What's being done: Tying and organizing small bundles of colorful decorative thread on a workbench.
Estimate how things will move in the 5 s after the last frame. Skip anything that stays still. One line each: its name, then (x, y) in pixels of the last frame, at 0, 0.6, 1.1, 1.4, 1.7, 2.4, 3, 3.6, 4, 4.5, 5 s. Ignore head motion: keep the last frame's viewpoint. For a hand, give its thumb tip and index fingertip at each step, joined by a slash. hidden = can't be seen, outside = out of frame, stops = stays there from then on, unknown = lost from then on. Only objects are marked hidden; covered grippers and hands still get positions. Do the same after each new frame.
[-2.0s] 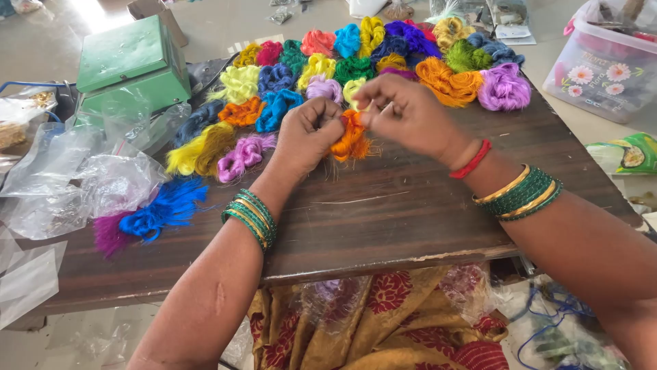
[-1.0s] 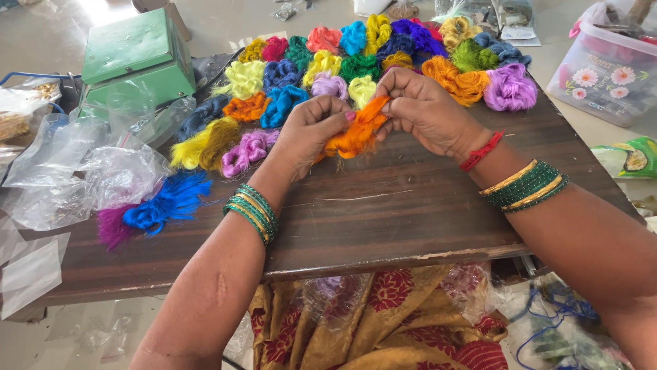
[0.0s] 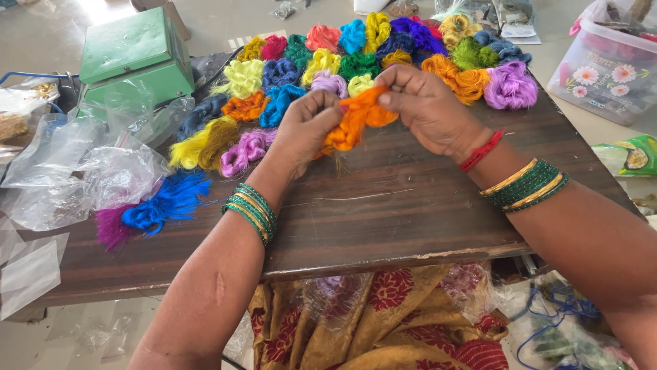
bright orange thread bundle: (355, 118) (359, 135) (389, 148) (388, 168) (394, 170) (421, 146) (384, 153) (383, 149) (379, 151) (378, 156) (375, 159)
left hand: (344, 111)/(338, 115) (324, 98)/(326, 90) (343, 99)/(340, 88) (344, 98)/(339, 85) (312, 77)/(307, 78) (361, 138)/(365, 136) (353, 129)/(354, 116) (361, 136)/(359, 122) (356, 129)/(354, 117) (356, 135)/(358, 126) (363, 137)/(357, 129)
right hand: (383, 99)/(380, 90) (450, 79)/(411, 95) (405, 123)/(385, 115) (446, 85)/(423, 59) (353, 156)/(328, 105) (422, 84)/(410, 67) (377, 141)/(365, 133) (377, 125)/(368, 116) (372, 134)/(368, 114) (378, 131)/(368, 118) (380, 139)/(379, 129)

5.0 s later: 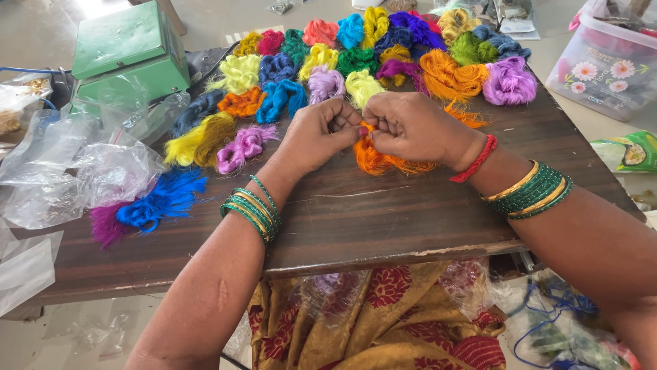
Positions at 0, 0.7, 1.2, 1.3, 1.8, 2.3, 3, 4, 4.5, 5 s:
bright orange thread bundle: (372, 156) (382, 150) (377, 151) (377, 150) (377, 147) (378, 149) (371, 144) (361, 137) (363, 137) (364, 150)
left hand: (360, 134)/(354, 125) (350, 125)/(352, 123) (353, 122)/(357, 124) (351, 121)/(357, 121) (349, 117)/(355, 116) (359, 121)/(358, 118) (346, 117)/(349, 109) (327, 101)/(320, 98) (332, 102)/(331, 92) (346, 120)/(347, 107)
right hand: (376, 136)/(375, 126) (384, 126)/(373, 117) (371, 127)/(363, 109) (369, 125)/(365, 108) (376, 116)/(371, 104) (375, 116)/(375, 103) (374, 127)/(359, 95) (387, 114)/(375, 100) (398, 113)/(385, 103) (375, 120)/(371, 107)

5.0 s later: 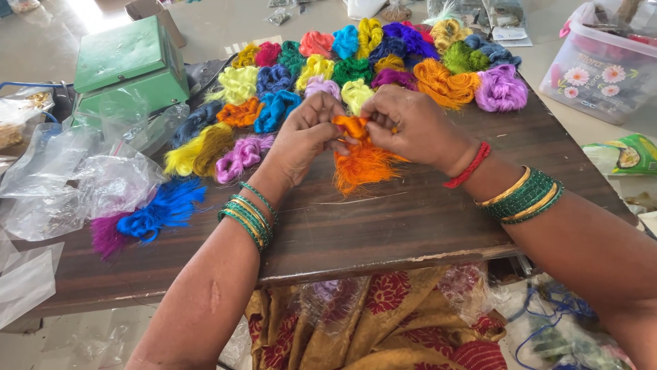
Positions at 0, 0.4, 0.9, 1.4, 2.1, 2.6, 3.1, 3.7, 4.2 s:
bright orange thread bundle: (359, 156) (366, 144) (357, 140) (381, 92) (375, 165) (345, 154) (352, 150) (355, 158) (360, 128)
left hand: (340, 127)/(342, 115) (349, 127)/(334, 120) (336, 120)/(325, 106) (328, 115)/(333, 106) (346, 130)/(338, 112) (304, 111)/(309, 91) (332, 126)/(319, 95) (302, 162)/(312, 116) (365, 149)/(367, 133)
right hand: (369, 127)/(365, 115) (383, 99)/(378, 90) (378, 128)/(374, 113) (432, 46)/(411, 44) (353, 137)/(342, 104) (471, 66)/(455, 62) (372, 118)/(355, 101) (420, 157)/(397, 151) (443, 105)/(415, 94)

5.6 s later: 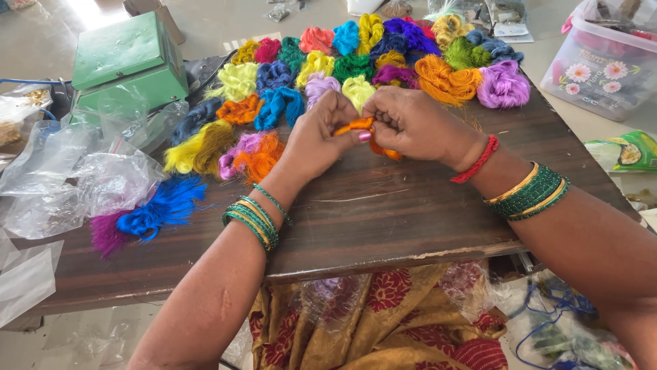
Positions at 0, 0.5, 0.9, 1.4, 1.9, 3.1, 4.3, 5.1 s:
bright orange thread bundle: (344, 129) (350, 150) (365, 126) (368, 137) (353, 133) (341, 118) (355, 111) (400, 90)
left hand: (366, 134)/(355, 120) (354, 134)/(352, 127) (343, 124)/(340, 120) (356, 136)/(352, 128) (351, 119)/(351, 114) (324, 93)/(324, 95) (322, 105)/(330, 106) (300, 91)/(308, 90)
right hand: (373, 130)/(368, 116) (373, 129)/(368, 118) (389, 112)/(381, 101) (385, 118)/(377, 107) (367, 130)/(362, 109) (378, 116)/(371, 91) (403, 88)/(386, 72) (497, 20)/(478, 28)

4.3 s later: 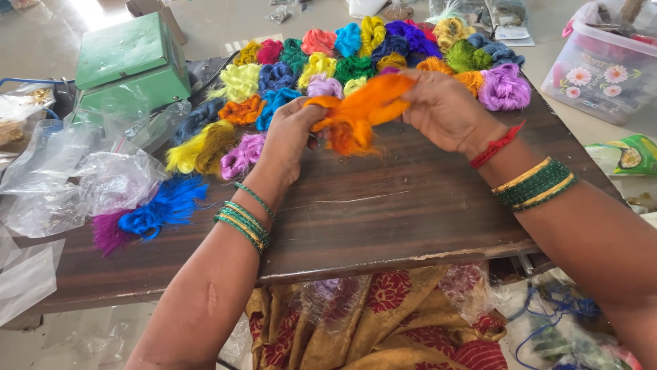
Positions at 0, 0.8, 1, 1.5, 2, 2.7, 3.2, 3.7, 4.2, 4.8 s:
bright orange thread bundle: (357, 113) (402, 93) (431, 100) (379, 146) (353, 146) (431, 120) (390, 157) (420, 181) (389, 206) (394, 203)
left hand: (324, 107)/(332, 108) (303, 94)/(311, 92) (302, 95)/(309, 87) (340, 113)/(336, 114) (316, 107)/(295, 91) (359, 135)/(389, 119) (371, 146)/(364, 108) (270, 203)/(265, 199) (282, 218)/(282, 205) (273, 214)/(275, 203)
right hand: (405, 91)/(388, 75) (500, 24)/(481, 32) (520, 15)/(487, 49) (360, 125)/(357, 103) (387, 142)/(376, 154) (472, 65)/(463, 64) (372, 132)/(368, 114) (581, 154)/(553, 156) (405, 196)/(383, 193) (436, 178)/(412, 169)

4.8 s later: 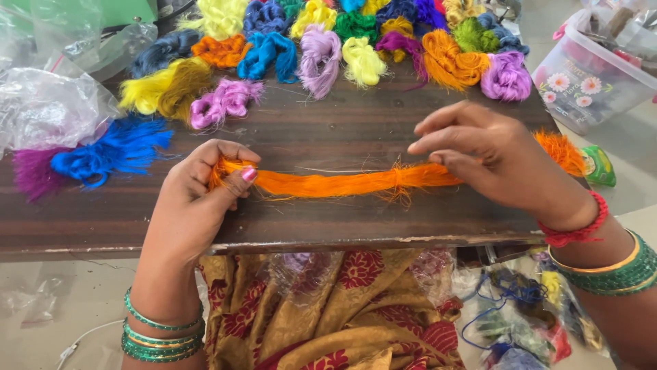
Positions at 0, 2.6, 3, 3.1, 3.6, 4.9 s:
bright orange thread bundle: (390, 180) (451, 146) (414, 68) (404, 141) (410, 181) (423, 167)
right hand: (440, 159)/(417, 146) (532, 172)/(476, 125) (589, 119)/(571, 122) (597, 143)/(569, 141) (536, 153)/(519, 129) (479, 168)/(465, 157)

